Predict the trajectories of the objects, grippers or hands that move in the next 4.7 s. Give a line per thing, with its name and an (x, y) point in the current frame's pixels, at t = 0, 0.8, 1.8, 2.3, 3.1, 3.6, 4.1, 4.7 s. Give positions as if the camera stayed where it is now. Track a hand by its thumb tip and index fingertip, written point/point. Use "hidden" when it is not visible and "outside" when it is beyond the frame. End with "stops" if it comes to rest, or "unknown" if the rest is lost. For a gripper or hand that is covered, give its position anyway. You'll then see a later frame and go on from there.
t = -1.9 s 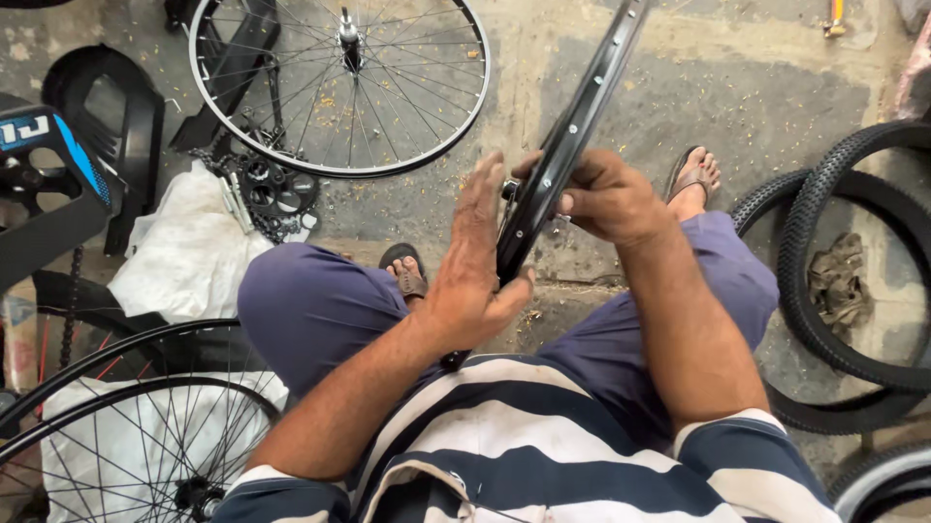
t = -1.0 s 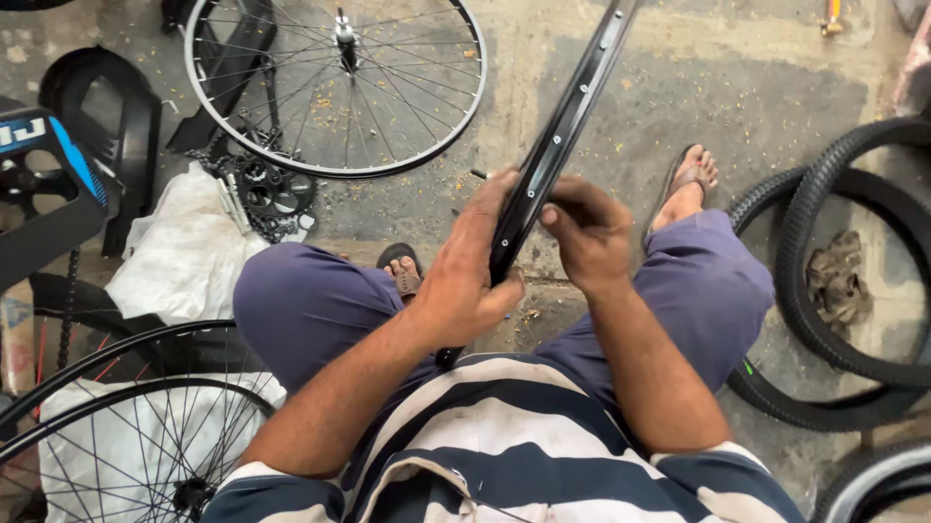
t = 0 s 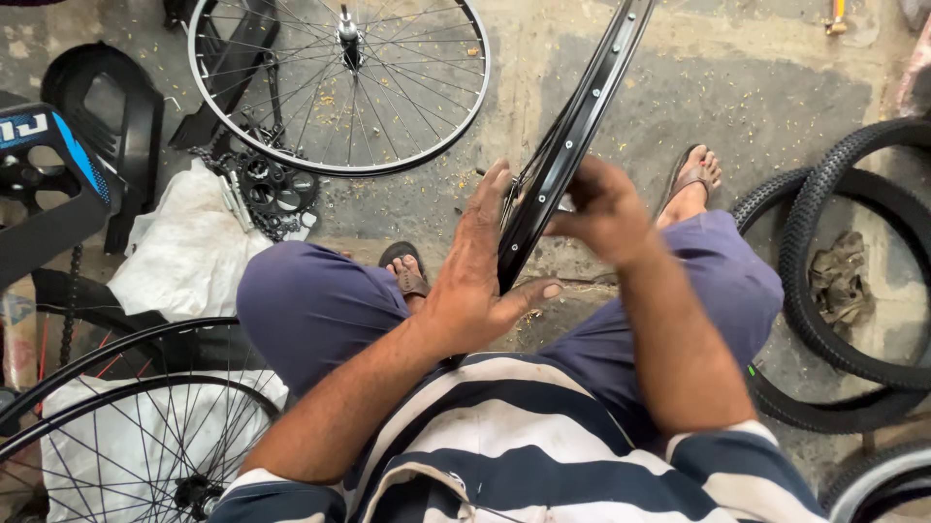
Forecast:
black bicycle wheel: (548, 182) (541, 178) (549, 183) (545, 183) (516, 176) (516, 189) (530, 176) (539, 176)
small silver spoke wrench: hidden (506, 188) (509, 190) (510, 191) (572, 137) hidden hidden (499, 161)
left hand: (553, 288)/(497, 170) (545, 280)/(489, 173) (553, 287)/(502, 180) (547, 285)/(491, 179) (493, 282)/(485, 203) (536, 263)/(475, 147) (550, 265)/(505, 156) (560, 269)/(523, 160)
right hand: (521, 214)/(518, 170) (530, 199)/(534, 161) (516, 207)/(516, 176) (545, 222)/(536, 186) (564, 171)/(575, 148) (527, 200)/(515, 156) (556, 205)/(546, 163) (514, 191)/(513, 151)

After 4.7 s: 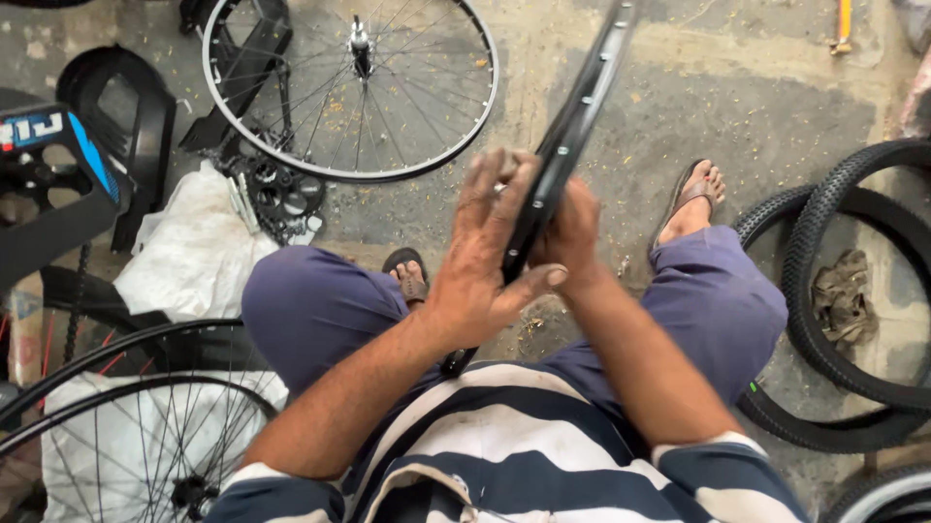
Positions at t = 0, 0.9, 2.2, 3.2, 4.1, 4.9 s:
black bicycle wheel: (547, 186) (565, 192) (534, 196) (550, 194) (566, 199) (555, 199)
small silver spoke wrench: (508, 170) hidden (549, 231) hidden (574, 238) (566, 222)
left hand: (566, 278)/(532, 171) (575, 292)/(546, 181) (508, 287)/(498, 173) (533, 300)/(499, 184) (526, 228)/(542, 231) (520, 208)/(554, 213)
right hand: (522, 200)/(521, 161) (577, 231)/(573, 184) (521, 210)/(550, 213) (520, 225)/(538, 190) (534, 210)/(559, 214) (541, 236)/(554, 196)

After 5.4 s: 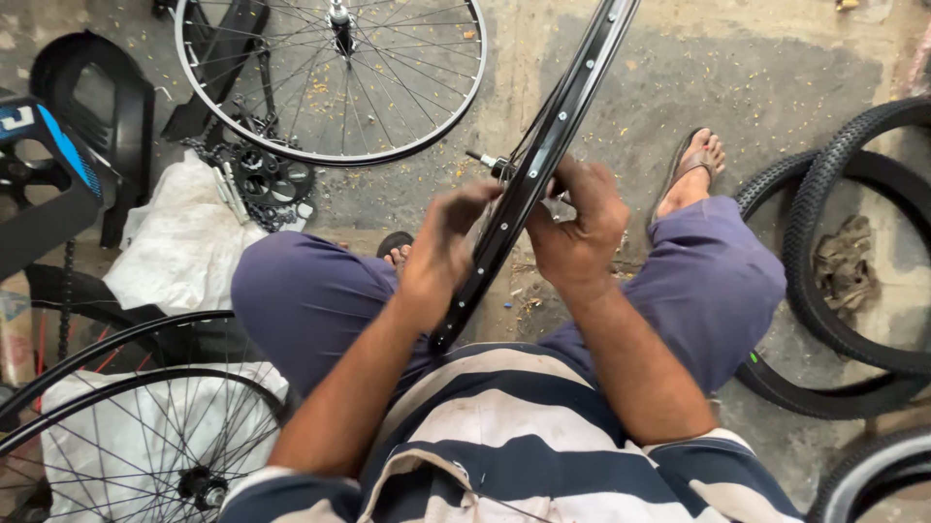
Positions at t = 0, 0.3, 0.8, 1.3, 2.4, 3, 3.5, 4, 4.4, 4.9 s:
black bicycle wheel: (531, 171) (508, 168) (509, 170) (518, 158) (510, 149) (512, 155) (514, 155) (508, 172) (519, 167) (526, 173)
small silver spoke wrench: (554, 189) (547, 172) hidden hidden hidden (530, 182) hidden hidden hidden hidden
left hand: (475, 261)/(481, 196) (487, 269)/(485, 188) (504, 256)/(470, 133) (527, 242)/(488, 134) (521, 234)/(484, 131) (521, 233)/(485, 129) (524, 238)/(490, 135) (496, 291)/(469, 193) (518, 246)/(502, 130) (531, 258)/(499, 138)
right hand: (532, 185)/(546, 150) (531, 195)/(564, 148) (512, 190)/(501, 149) (520, 195)/(508, 149) (496, 174)/(525, 178) (514, 164)/(534, 131) (492, 180)/(484, 155) (517, 152)/(504, 140) (532, 200)/(537, 172) (542, 191)/(530, 164)

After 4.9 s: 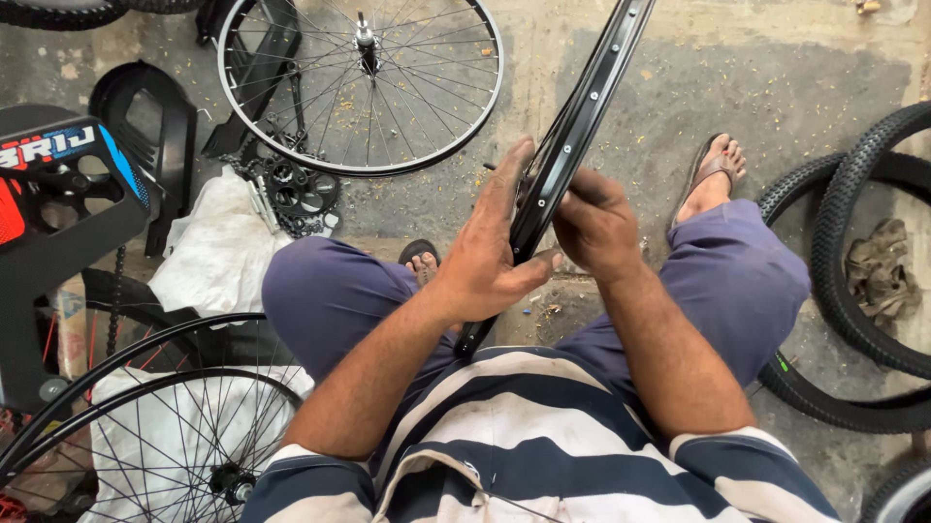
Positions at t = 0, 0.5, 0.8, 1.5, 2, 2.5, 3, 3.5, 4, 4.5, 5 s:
black bicycle wheel: (547, 177) (528, 178) (528, 179) (531, 205) (544, 182) (560, 180) (560, 181) (556, 184) (562, 183) (543, 176) (530, 169)
small silver spoke wrench: hidden (552, 202) (552, 206) (554, 216) (555, 225) (575, 219) (564, 228) (570, 224) (572, 204) (574, 184) hidden
left hand: (553, 260)/(520, 144) (542, 254)/(504, 140) (546, 257)/(500, 144) (507, 205)/(536, 189) (512, 219)/(526, 215) (520, 211)/(547, 190) (519, 211)/(539, 215) (521, 205)/(548, 189) (513, 203)/(546, 192) (508, 295)/(508, 217) (519, 253)/(493, 141)
right hand: (563, 195)/(550, 169) (530, 207)/(545, 193) (533, 202)/(523, 179) (534, 224)/(543, 198) (516, 188)/(539, 173) (533, 200)/(561, 205) (525, 200)/(547, 189) (537, 197)/(570, 204) (540, 237)/(535, 189) (554, 206)/(589, 162) (548, 186)/(530, 163)

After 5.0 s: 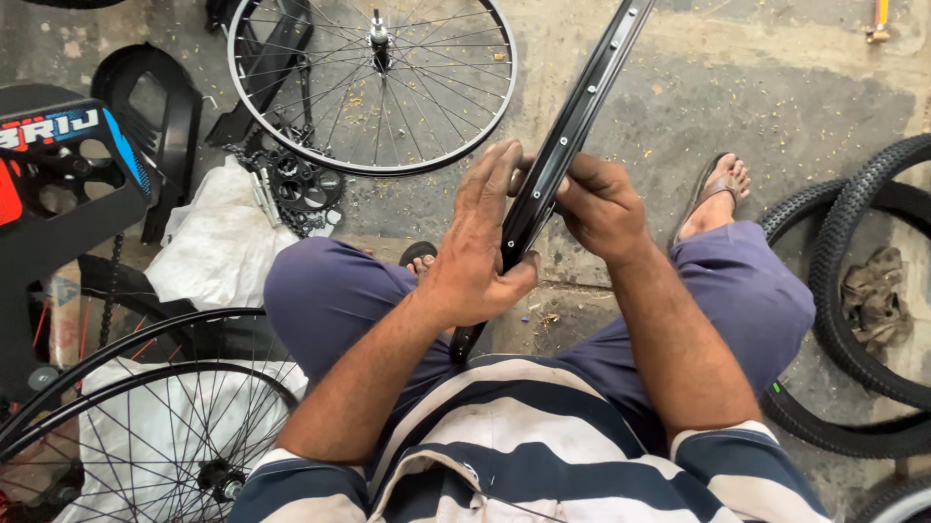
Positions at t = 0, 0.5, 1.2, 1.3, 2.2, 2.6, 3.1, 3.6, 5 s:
black bicycle wheel: (543, 177) (544, 167) (561, 171) (559, 171) (576, 183) (565, 175) (569, 180) (550, 177) (565, 203)
small silver spoke wrench: hidden hidden hidden hidden (525, 186) (582, 209) (577, 197) (572, 185) hidden
left hand: (526, 261)/(508, 147) (555, 261)/(516, 148) (563, 265)/(534, 156) (561, 265)/(534, 162) (582, 276)/(555, 170) (572, 268)/(538, 162) (537, 277)/(548, 160) (529, 267)/(522, 150) (516, 223)/(554, 222)
right hand: (558, 195)/(541, 171) (542, 212)/(548, 181) (525, 197)/(531, 165) (523, 193)/(528, 159) (588, 226)/(563, 188) (549, 206)/(578, 179) (558, 229)/(571, 192) (568, 209)/(577, 178) (529, 239)/(548, 205)

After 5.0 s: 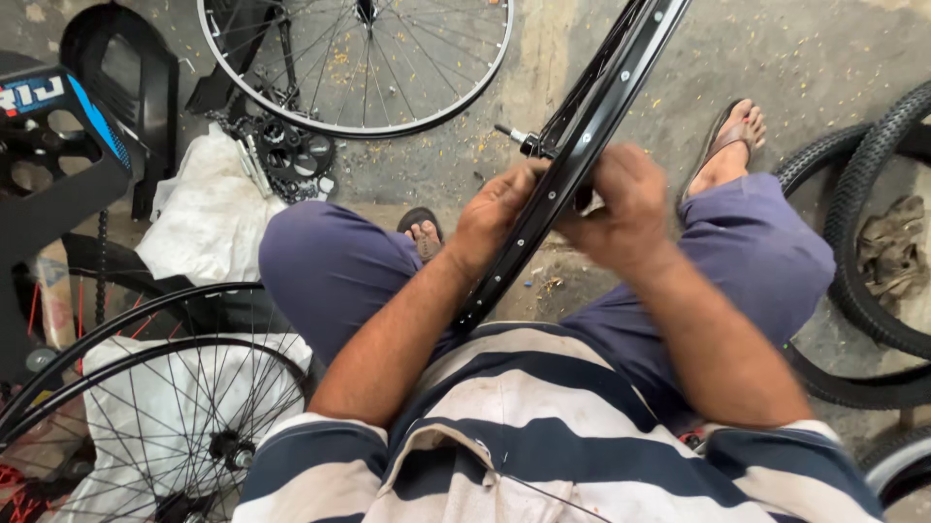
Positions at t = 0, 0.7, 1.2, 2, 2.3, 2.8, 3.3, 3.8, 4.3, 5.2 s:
black bicycle wheel: (570, 157) (576, 150) (573, 157) (554, 141) (549, 142) (536, 165) (532, 141) (523, 113) (539, 115) (527, 125)
left hand: (518, 181)/(559, 179) (534, 163)/(557, 152) (549, 154)/(584, 184) (533, 236)/(535, 114) (537, 233)/(519, 108) (536, 225)/(496, 119) (566, 217)/(511, 100) (537, 192)/(495, 73) (547, 197)/(518, 85) (520, 264)/(473, 149)
right hand: (532, 198)/(552, 159) (538, 172)/(556, 156) (560, 218)/(549, 149) (551, 166)/(550, 148) (560, 159)/(561, 127) (573, 137)/(562, 119) (533, 146)/(567, 144) (511, 156)/(513, 102) (512, 131)/(526, 94) (532, 166)/(537, 137)

